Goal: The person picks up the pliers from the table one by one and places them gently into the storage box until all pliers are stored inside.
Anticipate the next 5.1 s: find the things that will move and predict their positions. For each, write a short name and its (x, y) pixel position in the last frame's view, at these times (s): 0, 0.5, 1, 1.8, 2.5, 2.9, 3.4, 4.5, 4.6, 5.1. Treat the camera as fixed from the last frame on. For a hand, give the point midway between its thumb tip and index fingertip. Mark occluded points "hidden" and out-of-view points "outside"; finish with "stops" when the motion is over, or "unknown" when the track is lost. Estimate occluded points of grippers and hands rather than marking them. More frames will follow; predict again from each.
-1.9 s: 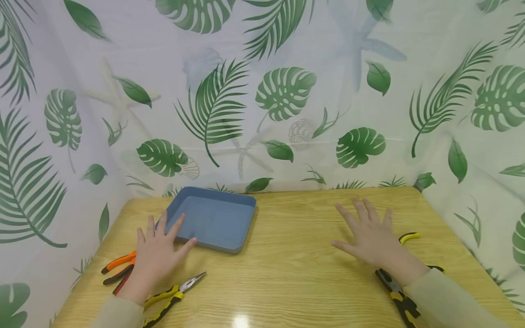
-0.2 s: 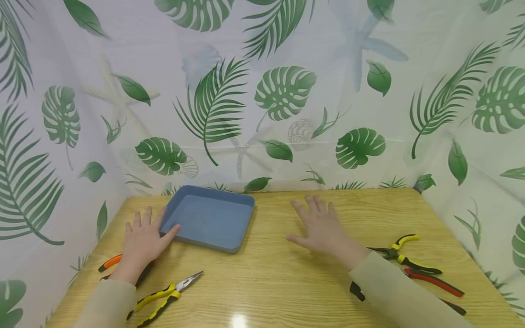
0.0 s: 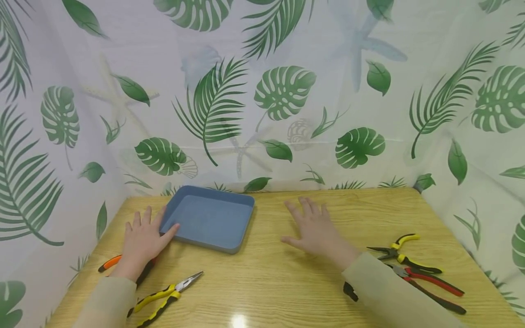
blue plastic tray: (208, 219) (208, 219) (208, 219) (208, 219) (213, 219) (217, 219) (224, 220) (241, 222) (242, 223) (252, 225)
left hand: (188, 213) (190, 211) (192, 215) (191, 217) (193, 219) (195, 220) (200, 222) (214, 231) (215, 232) (223, 236)
right hand: (290, 214) (277, 218) (265, 221) (251, 224) (257, 223) (262, 224) (270, 223) (289, 224) (291, 225) (300, 226)

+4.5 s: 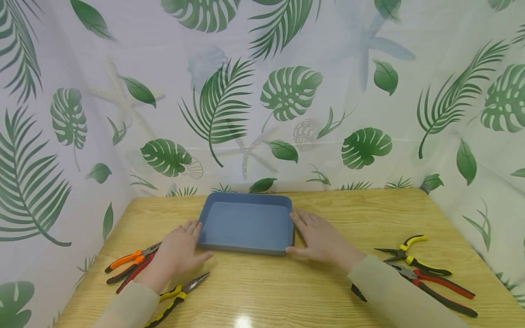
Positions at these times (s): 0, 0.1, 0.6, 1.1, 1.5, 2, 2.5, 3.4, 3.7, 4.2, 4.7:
blue plastic tray: (246, 223) (248, 224) (257, 226) (264, 227) (270, 229) (273, 231) (276, 233) (279, 238) stops
left hand: (220, 232) (221, 233) (229, 238) (234, 241) (238, 244) (240, 247) (241, 252) (243, 259) stops
right hand: (295, 225) (296, 226) (306, 227) (314, 228) (320, 229) (324, 230) (327, 233) (331, 237) (331, 238) (331, 236) (330, 232)

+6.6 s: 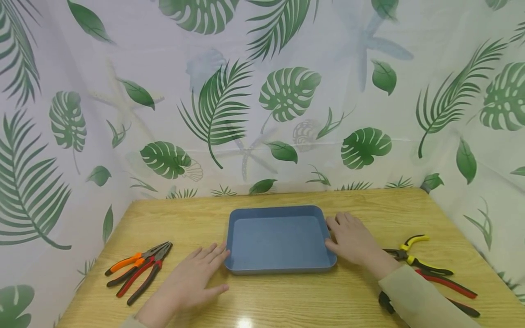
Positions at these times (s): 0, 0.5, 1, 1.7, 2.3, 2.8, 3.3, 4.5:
left hand: (241, 258) (234, 253) (223, 247) (207, 243) (190, 239) (177, 240) (165, 244) (154, 254)

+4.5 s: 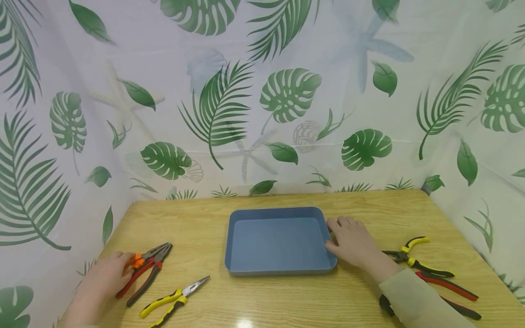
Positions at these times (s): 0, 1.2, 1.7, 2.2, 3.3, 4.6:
orange and black needle-nose pliers: (136, 261) (134, 262) (133, 261) (135, 256) (150, 241) (194, 230)
left hand: (153, 255) (154, 259) (152, 256) (154, 252) (166, 238) (199, 229)

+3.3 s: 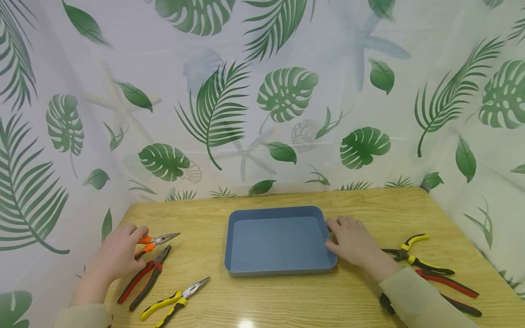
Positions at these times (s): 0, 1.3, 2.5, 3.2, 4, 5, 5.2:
orange and black needle-nose pliers: (146, 243) (187, 234) (228, 229) (246, 227) (264, 226) (271, 227) (270, 227)
left hand: (165, 240) (198, 230) (237, 227) (253, 224) (270, 222) (277, 223) (277, 222)

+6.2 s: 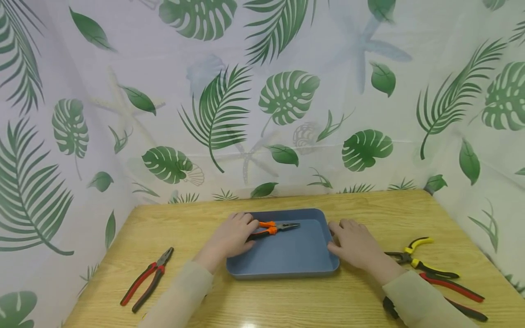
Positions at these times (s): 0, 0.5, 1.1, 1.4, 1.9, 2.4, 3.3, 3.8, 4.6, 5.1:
left hand: (266, 229) (256, 232) (245, 231) (239, 231) (229, 231) (223, 235) (214, 240) (208, 244) (197, 251) (192, 256)

